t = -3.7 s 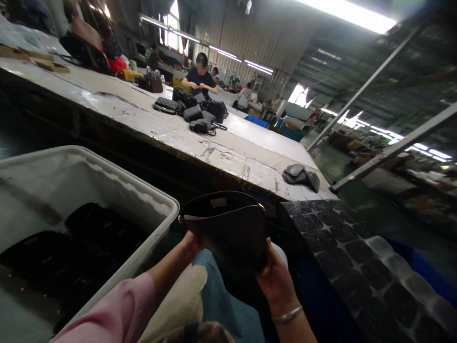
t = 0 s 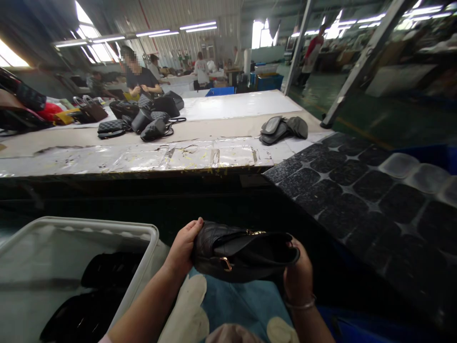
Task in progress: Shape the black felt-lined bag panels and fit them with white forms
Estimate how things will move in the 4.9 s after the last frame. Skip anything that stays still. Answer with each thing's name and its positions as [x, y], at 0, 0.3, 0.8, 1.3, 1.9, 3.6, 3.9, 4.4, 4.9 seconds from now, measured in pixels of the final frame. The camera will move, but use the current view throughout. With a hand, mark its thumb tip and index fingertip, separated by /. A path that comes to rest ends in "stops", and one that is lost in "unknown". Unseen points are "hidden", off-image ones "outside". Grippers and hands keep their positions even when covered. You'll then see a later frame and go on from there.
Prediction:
black quilted handbag with gold hardware: [243, 253] [241, 254] [241, 252] [246, 253] [244, 259] [230, 245] [224, 246] [218, 251] [221, 253]
left hand: [205, 218]/[207, 226] [206, 218]/[209, 225] [206, 217]/[209, 225] [207, 219]/[212, 225] [208, 221]/[209, 226] [201, 218]/[201, 227] [199, 218]/[200, 229] [198, 216]/[200, 228] [198, 224]/[202, 236]
right hand: [305, 246]/[302, 237] [258, 294]/[251, 256] [264, 306]/[259, 247] [269, 280]/[259, 290] [296, 275]/[281, 271] [219, 281]/[204, 249] [212, 309]/[194, 243] [222, 285]/[213, 251] [205, 277]/[202, 263]

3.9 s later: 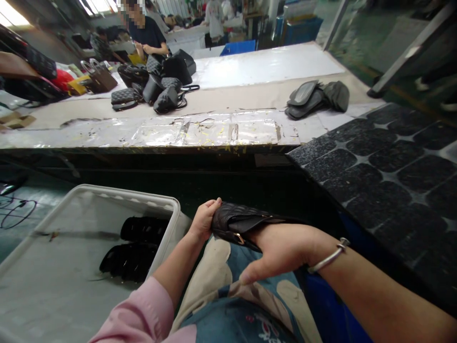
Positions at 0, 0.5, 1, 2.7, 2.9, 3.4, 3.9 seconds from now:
black quilted handbag with gold hardware: [250, 226] [244, 230] [245, 232] [265, 232] [248, 235] [241, 231] [242, 229]
left hand: [223, 198]/[223, 207] [222, 196]/[223, 206] [220, 202]/[223, 213] [231, 209]/[251, 216] [213, 206]/[237, 219] [217, 204]/[225, 214] [223, 207]/[227, 213]
right hand: [246, 281]/[222, 222] [252, 261]/[240, 230] [233, 251]/[228, 239] [294, 251]/[287, 239] [257, 242]/[251, 234] [241, 232]/[244, 222] [247, 239]/[236, 229]

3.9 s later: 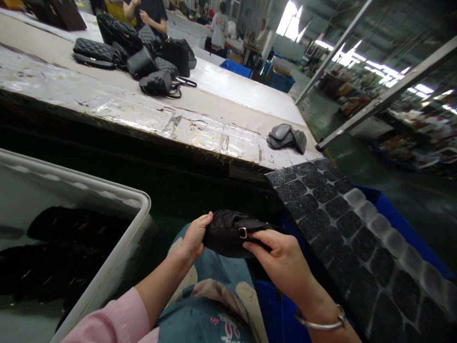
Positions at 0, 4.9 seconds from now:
black quilted handbag with gold hardware: [237, 234] [245, 240]
right hand: [249, 243]/[240, 233] [308, 238]/[307, 225]

